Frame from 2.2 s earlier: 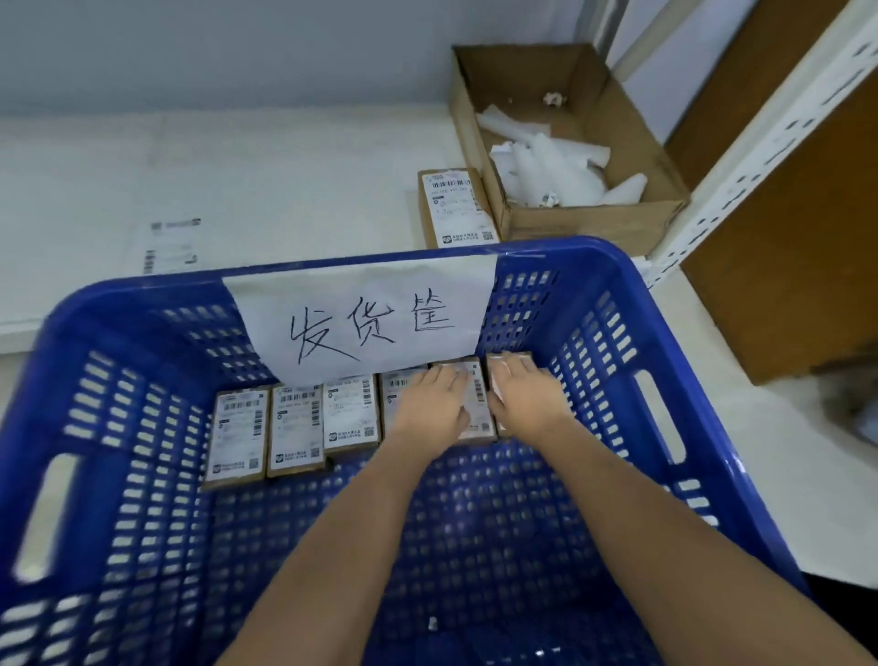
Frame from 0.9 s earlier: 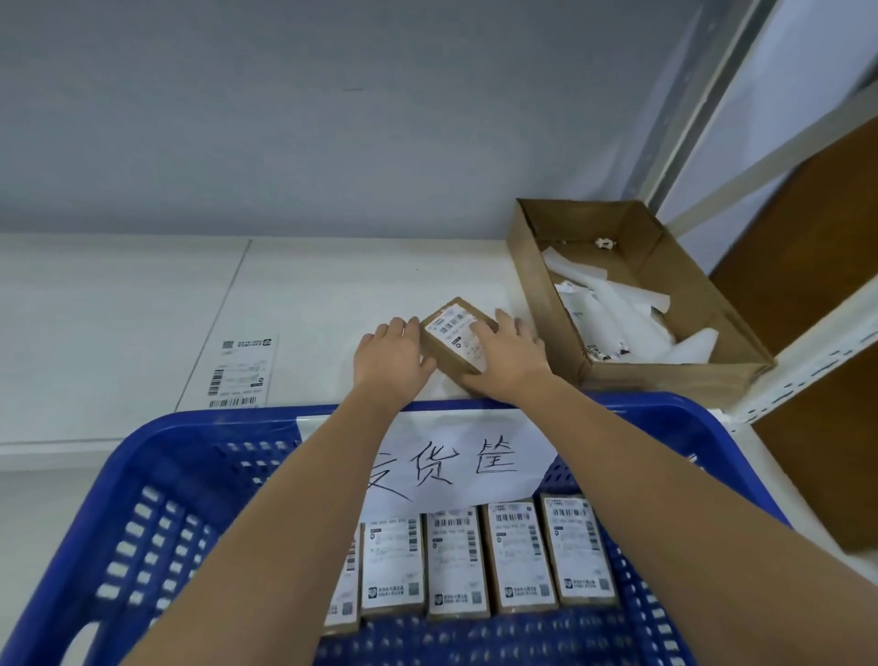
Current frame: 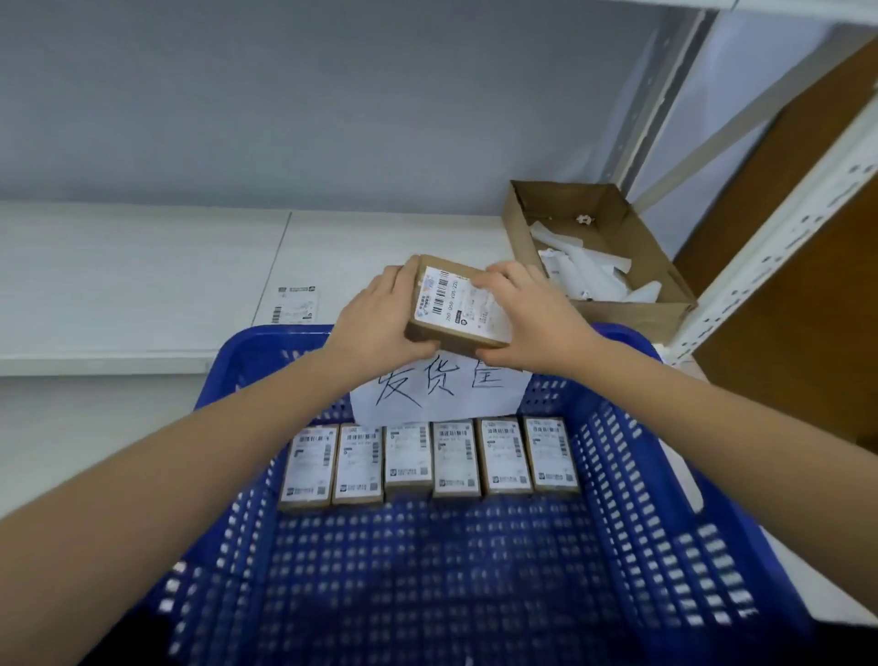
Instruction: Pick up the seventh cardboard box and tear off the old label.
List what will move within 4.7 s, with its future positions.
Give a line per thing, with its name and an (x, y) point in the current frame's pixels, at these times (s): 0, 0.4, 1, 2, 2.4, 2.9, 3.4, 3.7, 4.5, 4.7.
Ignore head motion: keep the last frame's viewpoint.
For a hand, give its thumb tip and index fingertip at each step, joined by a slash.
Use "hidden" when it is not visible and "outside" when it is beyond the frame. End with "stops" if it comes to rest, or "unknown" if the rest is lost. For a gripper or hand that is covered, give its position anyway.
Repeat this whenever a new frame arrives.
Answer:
small brown cardboard box: (464, 308) (468, 443) (475, 471) (483, 482) (489, 470) (487, 478) (496, 475) (497, 473) (483, 482) (475, 486)
old white shipping label: (462, 305) (464, 446) (471, 474) (470, 472) (491, 464) (476, 484) (497, 484) (505, 480) (528, 480) (515, 480)
left hand: (442, 341)/(419, 245) (435, 514)/(415, 383) (433, 549)/(413, 432) (444, 562)/(436, 448) (442, 552)/(439, 428) (436, 558)/(440, 446) (439, 556)/(447, 431) (449, 544)/(448, 423) (444, 548)/(435, 431) (457, 556)/(444, 425)
right hand: (476, 353)/(470, 275) (483, 506)/(468, 420) (440, 525)/(441, 490) (446, 502)/(475, 513) (476, 473)/(498, 504) (457, 465)/(482, 490) (487, 456)/(517, 488) (499, 452)/(527, 494) (525, 436)/(542, 480) (504, 440)/(528, 484)

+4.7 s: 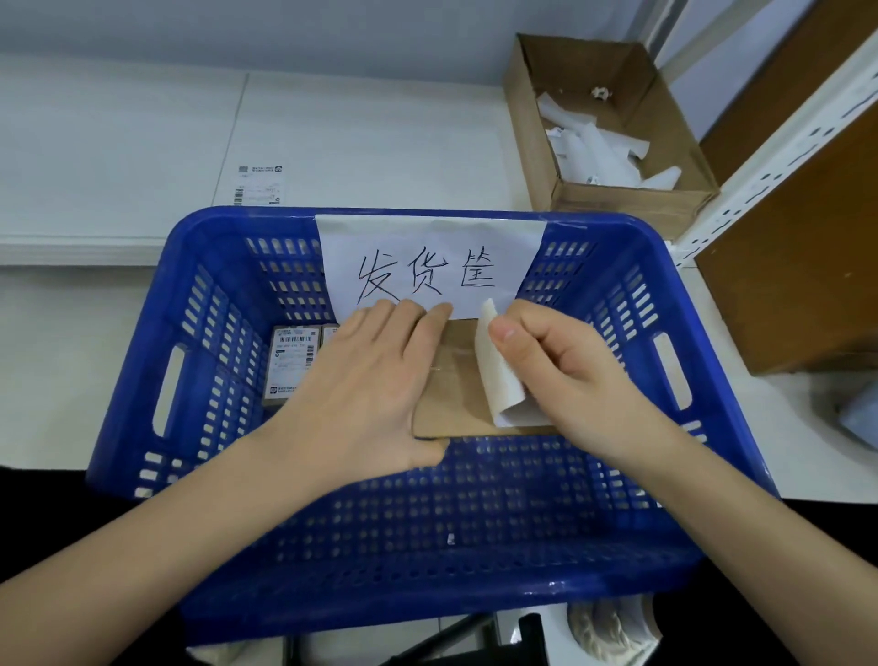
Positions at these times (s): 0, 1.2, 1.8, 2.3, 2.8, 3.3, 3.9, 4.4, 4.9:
small brown cardboard box: (460, 378) (436, 368) (447, 362) (433, 330) (453, 335) (432, 341) (431, 357) (443, 361) (434, 354)
old white shipping label: (503, 368) (476, 371) (488, 368) (490, 317) (517, 329) (497, 324) (480, 347) (500, 357) (505, 343)
left hand: (438, 443)/(427, 312) (388, 432)/(417, 307) (403, 428)/(432, 305) (400, 391)/(418, 270) (424, 377)/(437, 269) (402, 409)/(414, 286) (411, 415)/(415, 295) (437, 406)/(434, 298) (421, 419)/(411, 300)
right hand: (494, 320)/(518, 370) (462, 360)/(435, 369) (460, 382)/(475, 385) (465, 332)/(478, 367) (527, 319)/(557, 359) (472, 327)/(496, 346) (453, 361)/(467, 377) (485, 374)/(501, 386) (532, 368)/(540, 362)

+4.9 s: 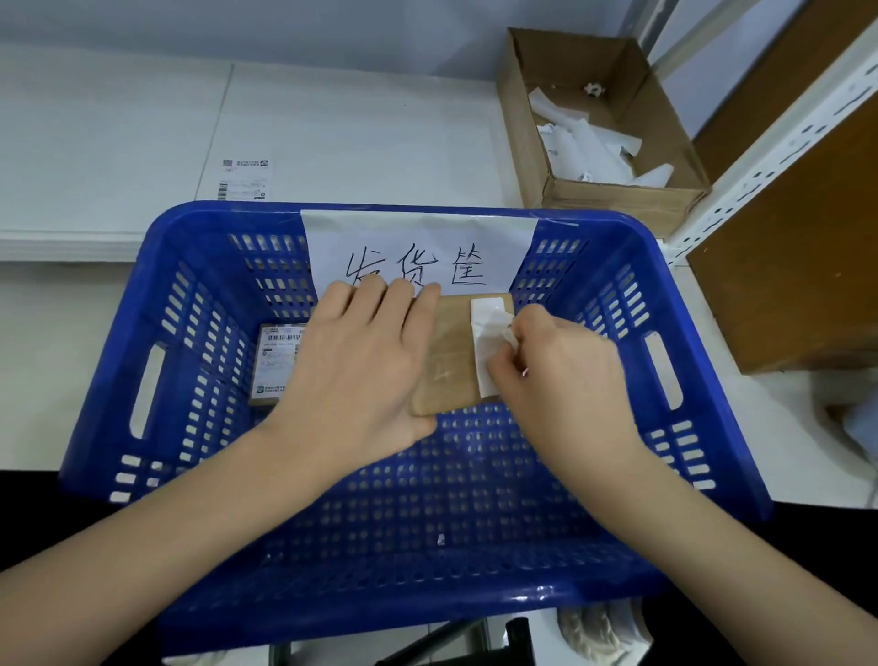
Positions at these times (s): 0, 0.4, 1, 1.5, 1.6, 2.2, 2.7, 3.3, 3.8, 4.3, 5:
small brown cardboard box: (418, 354) (395, 344) (418, 346) (418, 352) (410, 349) (398, 347) (410, 347) (437, 337) (419, 340) (400, 333) (397, 321)
old white shipping label: (491, 343) (466, 334) (494, 338) (500, 337) (486, 332) (472, 325) (491, 334) (532, 328) (465, 336) (479, 329) (467, 304)
left hand: (405, 421)/(396, 299) (387, 411)/(369, 287) (411, 402)/(399, 289) (403, 408)/(396, 292) (395, 409)/(387, 291) (387, 406)/(377, 287) (399, 403)/(389, 287) (428, 402)/(415, 277) (413, 404)/(395, 288) (395, 383)/(373, 274) (398, 383)/(372, 270)
right hand: (519, 369)/(527, 362) (472, 333)/(481, 335) (492, 326)/(513, 352) (512, 326)/(529, 350) (503, 318)/(520, 345) (458, 325)/(461, 341) (480, 323)/(493, 339) (545, 296)/(493, 300) (476, 336)/(459, 329) (489, 318)/(485, 323) (456, 315)/(469, 300)

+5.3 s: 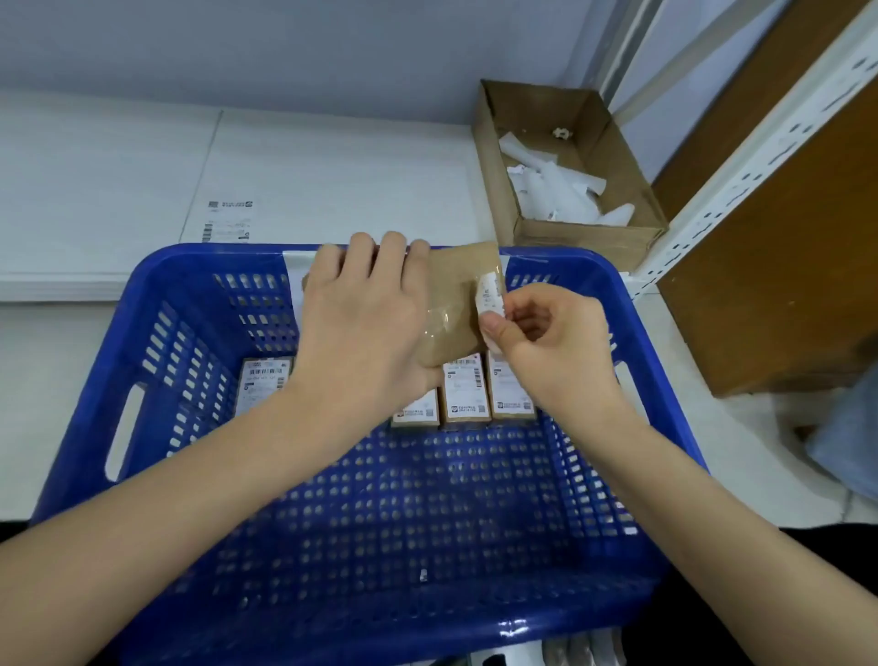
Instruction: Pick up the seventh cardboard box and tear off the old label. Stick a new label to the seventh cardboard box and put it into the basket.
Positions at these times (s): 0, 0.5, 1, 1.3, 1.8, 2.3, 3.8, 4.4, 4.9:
small brown cardboard box: (418, 305) (487, 213) (472, 206) (461, 201) (398, 205) (291, 177) (429, 385) (414, 400) (423, 398)
old white shipping label: (490, 305) (596, 182) (550, 206) hidden hidden hidden hidden hidden hidden
new white shipping label: (228, 221) (228, 221) (228, 221) (228, 221) (228, 221) (225, 221) (352, 325) (353, 322) (343, 373)
left hand: (422, 366)/(391, 258) (474, 259)/(476, 171) (468, 243)/(476, 160) (450, 238)/(460, 154) (387, 249)/(379, 130) (236, 236)/(204, 224) (347, 360)/(358, 347) (348, 355)/(359, 339) (312, 367)/(322, 358)
right hand: (482, 310)/(486, 313) (595, 176)/(600, 168) (555, 206)/(555, 210) (519, 151)/(524, 123) (405, 248)/(403, 157) (289, 202)/(310, 150) (385, 413)/(459, 332) (432, 367)/(432, 319) (444, 364)/(416, 349)

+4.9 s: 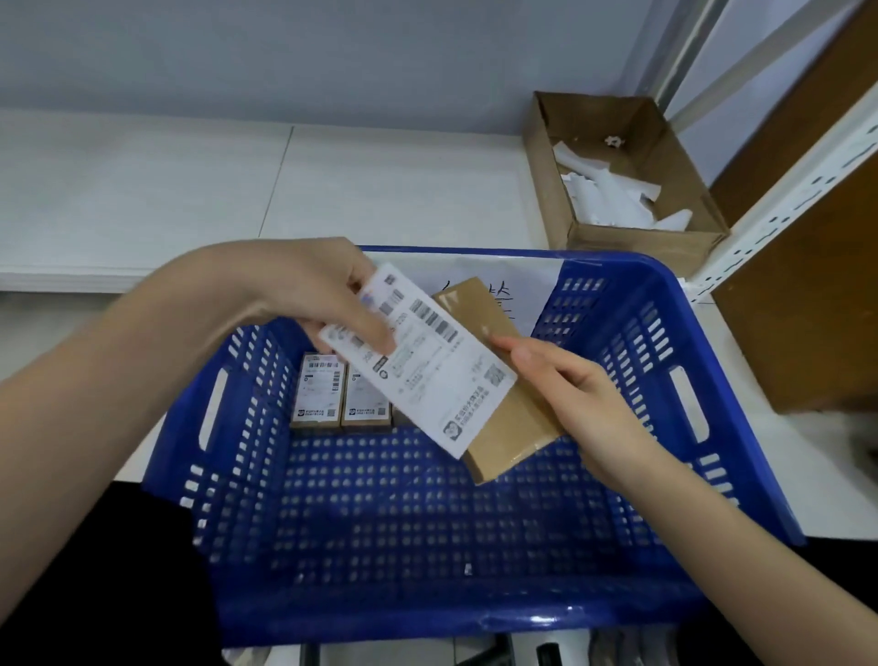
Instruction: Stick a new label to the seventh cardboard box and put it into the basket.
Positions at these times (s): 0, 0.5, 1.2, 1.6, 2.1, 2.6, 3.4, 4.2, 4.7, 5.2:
small brown cardboard box: (491, 384) (485, 395) (473, 391) (472, 391) (473, 389) (475, 391) (481, 396) (486, 388) stops
new white shipping label: (418, 358) (451, 325) (447, 289) (443, 286) (442, 284) (443, 287) (443, 295) stops
left hand: (392, 351)/(401, 343) (509, 410)/(499, 345) (474, 353)/(481, 339) (477, 349)/(479, 338) (474, 345)/(477, 336) (473, 348)/(477, 338) (478, 357)/(481, 344) (476, 351)/(474, 351) (479, 353)/(478, 351) (475, 340)/(466, 350)
right hand: (514, 352)/(484, 339) (500, 362)/(487, 349) (504, 361)/(480, 342) (497, 363)/(479, 345) (495, 362)/(480, 345) (495, 362)/(479, 350) (489, 365)/(482, 351) (485, 360)/(477, 350) stops

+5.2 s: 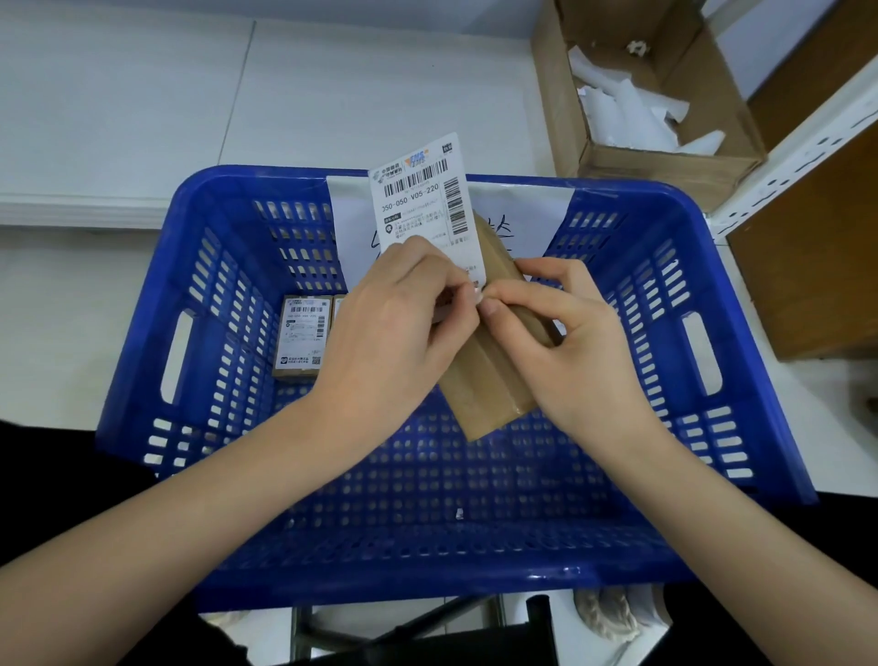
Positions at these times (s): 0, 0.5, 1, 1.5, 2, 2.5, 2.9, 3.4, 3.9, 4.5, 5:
small brown cardboard box: (477, 338) (481, 343) (471, 344) (497, 348) (498, 342) (548, 321) (575, 313) (485, 295) (491, 236) (557, 86) (570, 97)
new white shipping label: (427, 222) (464, 230) (445, 233) (458, 222) (456, 228) (381, 260) (325, 207) (477, 242) (504, 201) (562, 54) (576, 68)
white label backing paper: hidden hidden hidden (492, 302) (488, 292) (504, 282) (563, 230) (545, 204) (572, 151) (688, 43) (650, 113)
left hand: (468, 280)/(458, 293) (471, 300)/(456, 310) (469, 298)/(486, 297) (466, 292)/(465, 293) (464, 289)/(466, 265) (344, 234)/(338, 229) (270, 211)/(255, 203) (449, 290)/(447, 285) (454, 230)/(436, 193) (532, 69)/(513, 53) (541, 79)/(526, 61)
right hand: (476, 305)/(467, 294) (493, 307)/(477, 296) (491, 314)/(469, 302) (500, 307)/(480, 302) (505, 307)/(483, 299) (559, 295)/(551, 286) (606, 272)/(603, 263) (521, 250)/(510, 238) (554, 203)/(538, 206) (710, 42)/(707, 39) (669, 107)/(680, 85)

